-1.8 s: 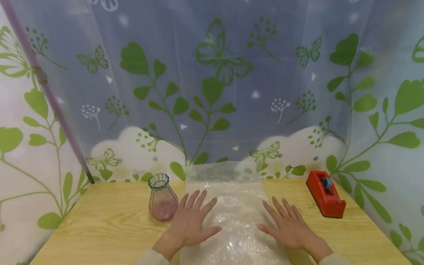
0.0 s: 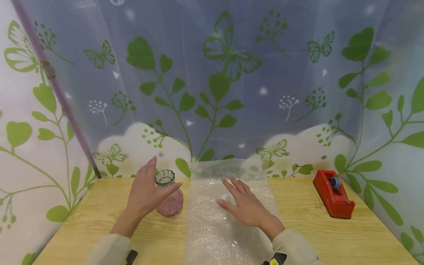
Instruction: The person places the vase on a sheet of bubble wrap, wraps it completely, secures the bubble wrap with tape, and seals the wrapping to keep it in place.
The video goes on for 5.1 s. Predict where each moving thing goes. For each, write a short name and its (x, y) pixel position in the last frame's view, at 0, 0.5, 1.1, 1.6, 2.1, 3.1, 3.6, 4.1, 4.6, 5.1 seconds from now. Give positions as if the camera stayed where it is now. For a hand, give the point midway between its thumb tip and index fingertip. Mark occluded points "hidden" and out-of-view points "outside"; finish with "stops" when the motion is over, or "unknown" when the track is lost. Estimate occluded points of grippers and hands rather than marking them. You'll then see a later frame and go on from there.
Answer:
pink and blue glass vase: (168, 195) (168, 195) (168, 194) (168, 193) (169, 193) (165, 189) (167, 181) (182, 175) (205, 179) (219, 189)
left hand: (170, 168) (164, 181) (167, 192) (171, 195) (170, 198) (170, 192) (170, 187) (182, 180) (198, 183) (207, 191)
right hand: (220, 187) (208, 189) (207, 192) unknown

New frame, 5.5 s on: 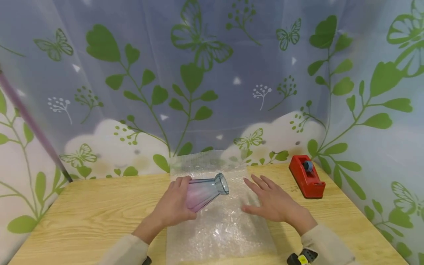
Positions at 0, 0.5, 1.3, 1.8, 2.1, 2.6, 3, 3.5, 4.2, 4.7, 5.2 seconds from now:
pink and blue glass vase: (203, 193) (211, 201) (217, 208) (217, 208) (216, 207) (218, 206) (222, 205) (222, 207) (224, 209) (224, 212) (225, 221)
left hand: (194, 193) (200, 198) (208, 204) (209, 200) (203, 201) (203, 201) (206, 202) (207, 201) (208, 205) (210, 210) (212, 219)
right hand: (242, 189) (238, 193) (232, 206) (235, 207) (235, 207) (236, 207) (240, 201) (225, 199) (219, 205) (218, 210) (218, 219)

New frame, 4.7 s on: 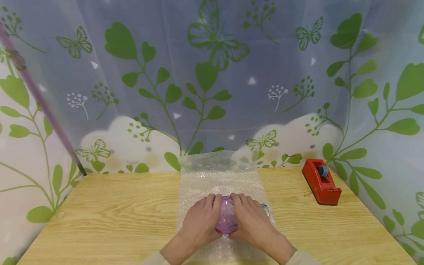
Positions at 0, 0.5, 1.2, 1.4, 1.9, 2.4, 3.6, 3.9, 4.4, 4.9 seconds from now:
pink and blue glass vase: (235, 214) (235, 223) (235, 234) (235, 234) (235, 233) (235, 232) (234, 227) (233, 226) (235, 222) (234, 220)
left hand: (220, 210) (223, 220) (222, 228) (222, 227) (220, 232) (218, 226) (221, 225) (220, 223) (226, 218) (221, 218)
right hand: (229, 211) (229, 221) (226, 230) (226, 230) (225, 228) (226, 229) (225, 225) (226, 223) (227, 218) (226, 216)

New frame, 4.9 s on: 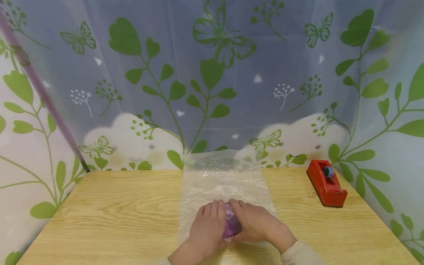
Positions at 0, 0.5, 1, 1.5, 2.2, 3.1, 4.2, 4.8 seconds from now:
left hand: (224, 218) (224, 215) (223, 216) (225, 217) (224, 208) (223, 208) (222, 213) (221, 215)
right hand: (229, 217) (228, 211) (224, 212) (227, 214) (226, 214) (225, 211) (226, 213) (224, 207)

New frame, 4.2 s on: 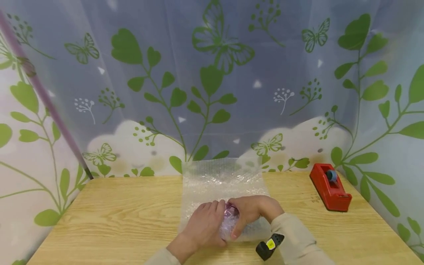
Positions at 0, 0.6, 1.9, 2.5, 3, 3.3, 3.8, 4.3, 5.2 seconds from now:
pink and blue glass vase: (235, 221) (234, 222) (234, 219) (233, 222) (233, 229) (232, 227) (234, 230) (235, 230) (232, 232)
clear bubble wrap sheet: (227, 205) (228, 207) (228, 207) (229, 210) (231, 218) (230, 216) (231, 218) stops
right hand: (229, 218) (227, 212) (226, 213) (225, 218) (227, 227) (228, 225) (229, 228) (229, 233) (227, 229)

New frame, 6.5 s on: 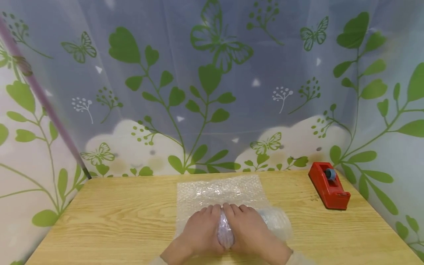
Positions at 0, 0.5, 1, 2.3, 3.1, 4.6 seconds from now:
pink and blue glass vase: (233, 228) (232, 225) (230, 222) (225, 223) (226, 223) (228, 223)
right hand: (226, 218) (225, 221) (225, 225) (223, 227) (224, 225) (224, 221)

